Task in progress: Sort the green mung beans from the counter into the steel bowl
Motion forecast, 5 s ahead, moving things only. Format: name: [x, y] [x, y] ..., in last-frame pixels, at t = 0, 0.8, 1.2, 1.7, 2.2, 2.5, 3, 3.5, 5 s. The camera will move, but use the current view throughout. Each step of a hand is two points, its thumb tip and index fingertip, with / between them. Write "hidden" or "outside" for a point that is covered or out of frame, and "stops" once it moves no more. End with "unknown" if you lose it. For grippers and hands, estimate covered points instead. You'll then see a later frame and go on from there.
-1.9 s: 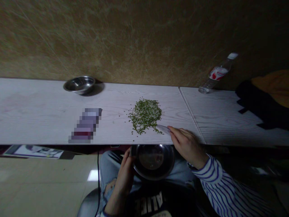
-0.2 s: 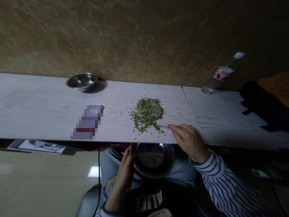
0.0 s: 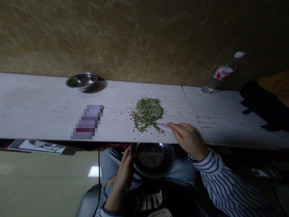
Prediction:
clear plastic scraper: [164, 127] [165, 126] [164, 127] [163, 126] [163, 127] [166, 125] [165, 124] [162, 125] [162, 132]
right hand: [173, 129]/[167, 125] [174, 128]/[168, 125] [173, 129]/[166, 126] [172, 129]/[165, 126] [172, 129]/[166, 125] [174, 128]/[168, 124] [173, 127]/[167, 123] [170, 127]/[164, 124] [170, 137]/[164, 132]

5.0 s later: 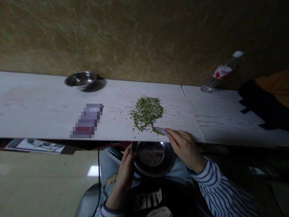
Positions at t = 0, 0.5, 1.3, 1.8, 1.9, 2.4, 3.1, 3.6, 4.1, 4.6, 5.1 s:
clear plastic scraper: [162, 131] [157, 138] [162, 127] [161, 128] [161, 127] [161, 128] [162, 125] [162, 125] [160, 124] stops
right hand: [169, 135]/[164, 130] [166, 142]/[160, 137] [168, 130]/[163, 125] [168, 131]/[163, 126] [169, 130]/[164, 125] [169, 130]/[163, 125] [169, 128]/[164, 123] [169, 127]/[164, 123] [167, 126]/[161, 122] stops

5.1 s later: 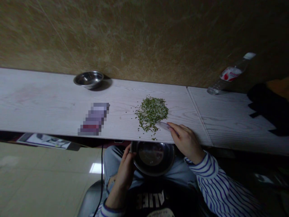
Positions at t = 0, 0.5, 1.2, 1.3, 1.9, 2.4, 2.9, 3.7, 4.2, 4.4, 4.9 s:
clear plastic scraper: [164, 125] [161, 129] [155, 136] [154, 139] [158, 126] [158, 128] [157, 130] [156, 130] [154, 132] [154, 130] [150, 130]
left hand: [136, 153]/[135, 142] [136, 152]/[135, 142] [135, 152]/[135, 143] [135, 152]/[135, 142] [134, 152]/[133, 143] [134, 152]/[134, 143] [132, 154]/[131, 143] stops
right hand: [171, 129]/[165, 124] [169, 130]/[163, 126] [165, 139]/[159, 135] [165, 142]/[158, 138] [165, 129]/[159, 124] [166, 131]/[160, 127] [165, 131]/[160, 127] [164, 132]/[158, 128] [163, 134]/[157, 130] [162, 133]/[156, 129] [157, 132]/[152, 129]

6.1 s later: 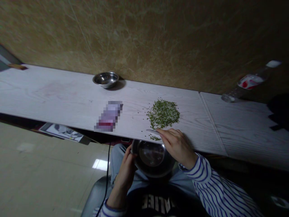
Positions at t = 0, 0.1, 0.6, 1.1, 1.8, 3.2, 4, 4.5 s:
clear plastic scraper: [153, 132] [152, 133] [153, 141] [145, 129] [154, 138] [168, 122] [164, 124] [160, 124]
right hand: [162, 135]/[155, 131] [162, 136]/[155, 133] [162, 142]/[155, 140] [153, 132]/[147, 128] [164, 139]/[159, 136] [175, 125]/[170, 120] [170, 127]/[165, 123] [169, 131]/[163, 127]

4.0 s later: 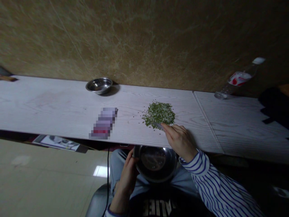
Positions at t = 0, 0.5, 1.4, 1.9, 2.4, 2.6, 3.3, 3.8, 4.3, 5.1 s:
clear plastic scraper: [159, 126] [155, 127] [164, 134] [163, 135] [161, 134] [162, 132] [156, 135] [160, 132] [158, 131] [160, 130]
right hand: [166, 129]/[160, 125] [165, 133]/[158, 129] [172, 137]/[166, 133] [172, 140]/[166, 135] [170, 138]/[164, 133] [169, 135]/[164, 130] [165, 138]/[159, 133] [167, 135]/[162, 131] [165, 133]/[160, 128] [166, 132]/[161, 128]

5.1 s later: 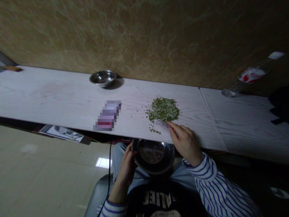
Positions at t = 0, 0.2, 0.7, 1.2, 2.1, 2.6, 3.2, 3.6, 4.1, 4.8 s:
large steel bowl: [154, 156] [154, 156] [154, 156] [152, 155] [148, 154] [153, 156] [151, 156] [154, 158] [159, 162] [160, 161]
clear plastic scraper: [164, 125] [163, 126] [163, 125] [160, 126] [153, 131] [160, 129] [151, 138] [165, 133] [185, 129] [171, 125]
left hand: [137, 151]/[136, 140] [137, 151]/[137, 141] [137, 151]/[136, 140] [135, 150]/[134, 140] [131, 149]/[131, 140] [136, 150]/[136, 140] [135, 151]/[135, 140] [136, 152]/[137, 141] [141, 153]/[142, 143] [143, 151]/[143, 142]
right hand: [170, 128]/[165, 123] [171, 129]/[166, 124] [170, 128]/[165, 123] [166, 128]/[161, 123] [161, 132]/[155, 131] [168, 132]/[162, 128] [160, 140]/[153, 136] [174, 136]/[168, 131] [193, 132]/[188, 127] [179, 125]/[173, 123]

